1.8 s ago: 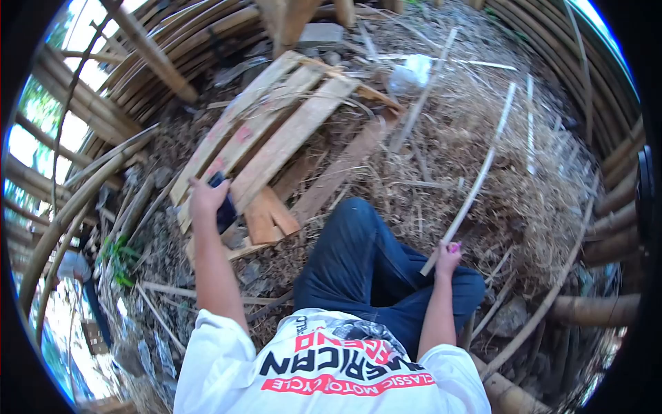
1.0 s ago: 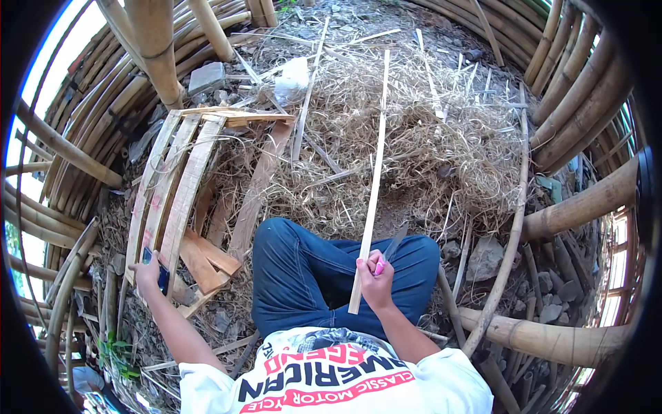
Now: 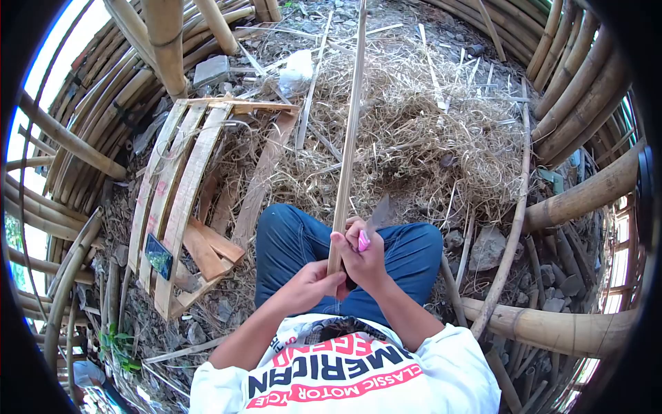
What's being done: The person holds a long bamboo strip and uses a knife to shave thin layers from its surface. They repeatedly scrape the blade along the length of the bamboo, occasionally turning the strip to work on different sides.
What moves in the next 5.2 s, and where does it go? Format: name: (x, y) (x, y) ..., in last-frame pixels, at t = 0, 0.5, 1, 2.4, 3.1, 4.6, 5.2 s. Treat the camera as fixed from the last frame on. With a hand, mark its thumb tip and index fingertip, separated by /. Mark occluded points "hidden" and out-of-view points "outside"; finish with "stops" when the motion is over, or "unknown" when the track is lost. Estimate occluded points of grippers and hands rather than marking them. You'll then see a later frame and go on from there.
long bamboo strip: (351, 140) (341, 169) (336, 179) (331, 196) (327, 206) (327, 207) (334, 203)
knife with pink handle: (372, 225) (341, 248) (310, 254) (313, 245) (291, 273) (302, 258) (306, 254)
left hand: (343, 271)/(349, 272) (315, 269)/(318, 268) (310, 270)/(305, 274) (300, 285)/(294, 288) (299, 290)/(292, 292) (299, 298)/(293, 302) (302, 305)/(295, 308)
right hand: (335, 232)/(354, 244) (340, 253)/(346, 260) (317, 261)/(332, 262) (321, 251)/(338, 255) (302, 280)/(317, 280) (315, 261)/(330, 265) (316, 258)/(331, 264)

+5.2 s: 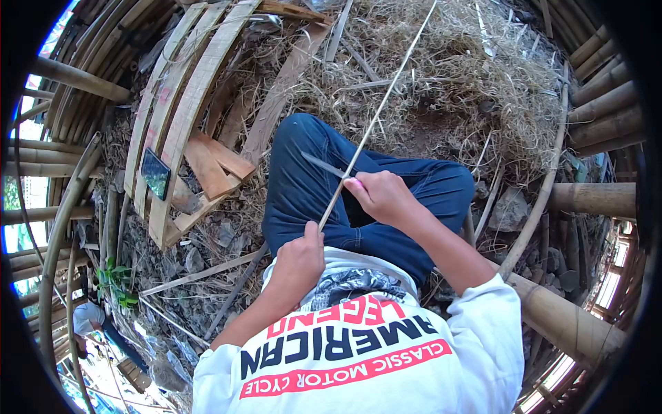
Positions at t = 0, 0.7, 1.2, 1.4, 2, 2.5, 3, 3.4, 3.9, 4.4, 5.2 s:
long bamboo strip: (376, 115) (372, 144) (376, 167) (374, 157) (362, 176) (381, 183) (377, 177) (373, 170) (336, 183) (350, 182) (350, 214)
knife with pink handle: (334, 171) (329, 186) (494, 202) (549, 159) (523, 191) (494, 190) (459, 191) (455, 206) (462, 223) (362, 212) (331, 277)
left hand: (322, 234)/(313, 237) (302, 263)/(293, 262) (309, 275)/(296, 275) (305, 270)/(291, 270) (298, 295)/(286, 291) (314, 289)/(297, 284) (312, 288)/(298, 285) (306, 282)/(295, 283) (258, 292)/(253, 292) (297, 294)/(280, 287) (300, 272)/(289, 257)
right hand: (347, 178)/(361, 188) (338, 199)/(350, 205) (500, 206)/(484, 224) (557, 186)/(535, 208) (534, 216)/(509, 232) (505, 211)/(485, 231) (474, 211)/(460, 231) (470, 230)/(455, 248) (477, 248)/(460, 261) (370, 226)/(378, 236) (339, 286)/(361, 280)

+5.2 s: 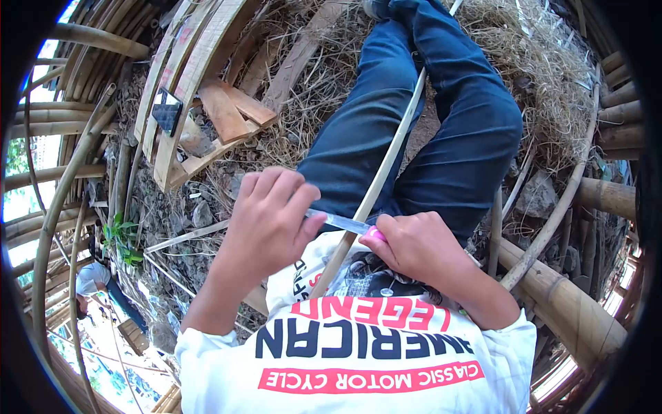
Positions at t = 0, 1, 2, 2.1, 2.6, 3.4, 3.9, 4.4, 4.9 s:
long bamboo strip: (401, 135) (401, 135) (401, 135) (401, 135) (369, 132) (356, 112) (379, 122) (375, 136) (375, 136)
knife with pink handle: (354, 226) (361, 198) (370, 185) (374, 180) (389, 190) (378, 201) (370, 209) (355, 205) (345, 205)
left hand: (319, 212)/(307, 191) (325, 203)/(336, 187) (333, 190)/(348, 174) (342, 184)/(350, 172) (305, 235)/(298, 233) (317, 222)/(306, 220) (345, 224)/(328, 215) (329, 220)/(328, 198) (311, 207)/(331, 192)
right hand: (364, 238)/(389, 234) (368, 207)/(395, 211) (377, 194)/(399, 199) (382, 190)/(403, 194) (401, 210)/(421, 217) unknown

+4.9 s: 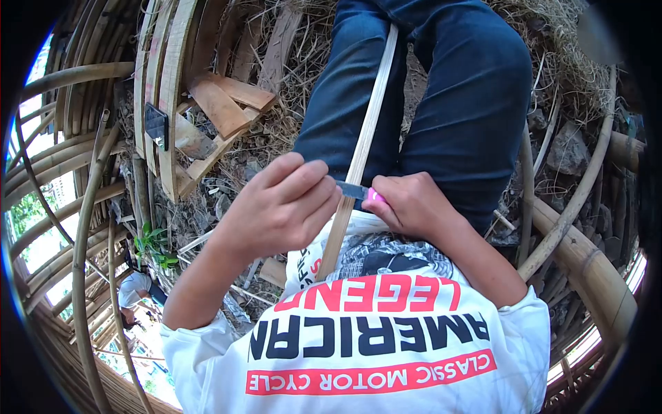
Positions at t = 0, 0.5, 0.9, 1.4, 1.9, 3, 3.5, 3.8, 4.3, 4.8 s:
knife with pink handle: (355, 191) (364, 153) (357, 188) (370, 138) (369, 139) (372, 110) (360, 180) (371, 128) (364, 187) (354, 175)
left hand: (313, 205)/(332, 185) (324, 162)/(344, 143) (322, 192)/(339, 179) (332, 140)/(350, 124) (332, 144)/(353, 127) (336, 107)/(353, 93) (324, 188)/(346, 170) (338, 128)/(359, 113) (329, 185)/(350, 172) (317, 183)/(335, 166)
right hand: (361, 203)/(382, 195) (370, 165)/(391, 167) (364, 196)/(384, 188) (374, 150)/(391, 151) (372, 152)/(389, 154) (376, 121)/(388, 128) (367, 190)/(384, 185) (374, 141)/(388, 144) (371, 198)/(389, 193) (361, 187)/(381, 181)

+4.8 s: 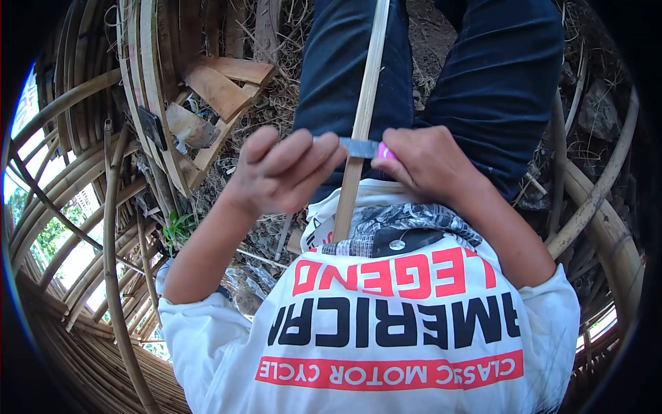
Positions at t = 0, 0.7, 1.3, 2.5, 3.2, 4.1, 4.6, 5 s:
knife with pink handle: (363, 149) (372, 146) (375, 73) (358, 165) (377, 57) (359, 168) (366, 107) (376, 132)
left hand: (318, 165)/(335, 144) (334, 150)/(341, 142) (330, 75)/(351, 57) (319, 166)/(331, 154) (335, 59)/(354, 40) (323, 180)/(332, 164) (325, 116)/(338, 104) (334, 137)/(339, 123)
right hand: (372, 163)/(396, 152) (382, 160)/(403, 154) (381, 82)/(399, 92) (373, 179)/(399, 167) (387, 66)/(406, 78) (372, 180)/(399, 167) (377, 119)/(407, 112) (387, 147)/(417, 139)

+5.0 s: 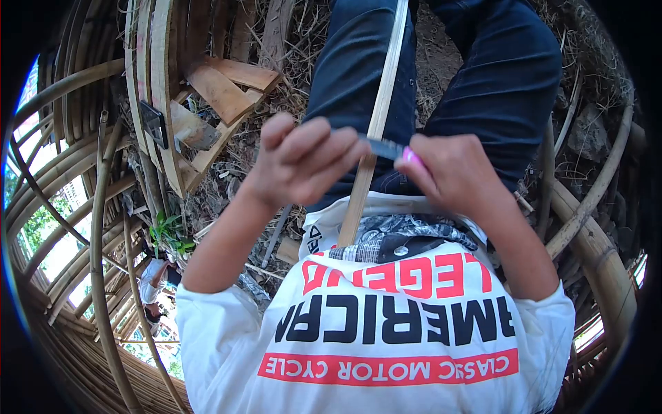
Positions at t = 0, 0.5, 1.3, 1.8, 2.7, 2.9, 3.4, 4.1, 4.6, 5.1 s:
knife with pink handle: (385, 149) (392, 138) (391, 127) (389, 156) (402, 108) (399, 158) (373, 175) (366, 192) (371, 220) (386, 181)
left hand: (346, 152)/(354, 138) (347, 148)/(369, 130) (343, 135)/(362, 113) (333, 162)/(349, 141) (357, 105)/(376, 89) (326, 166)/(315, 159) (360, 226)/(359, 222) (363, 225)/(349, 220) (325, 224)/(330, 216) (339, 185)/(328, 180)
right hand: (396, 164)/(421, 157) (404, 150)/(427, 150) (403, 139)/(425, 140) (398, 171)/(424, 170) (415, 120)/(433, 127) (415, 175)/(433, 180) (390, 196)/(415, 194) (375, 208)/(402, 196) (379, 237)/(412, 224) (397, 195)/(428, 188)

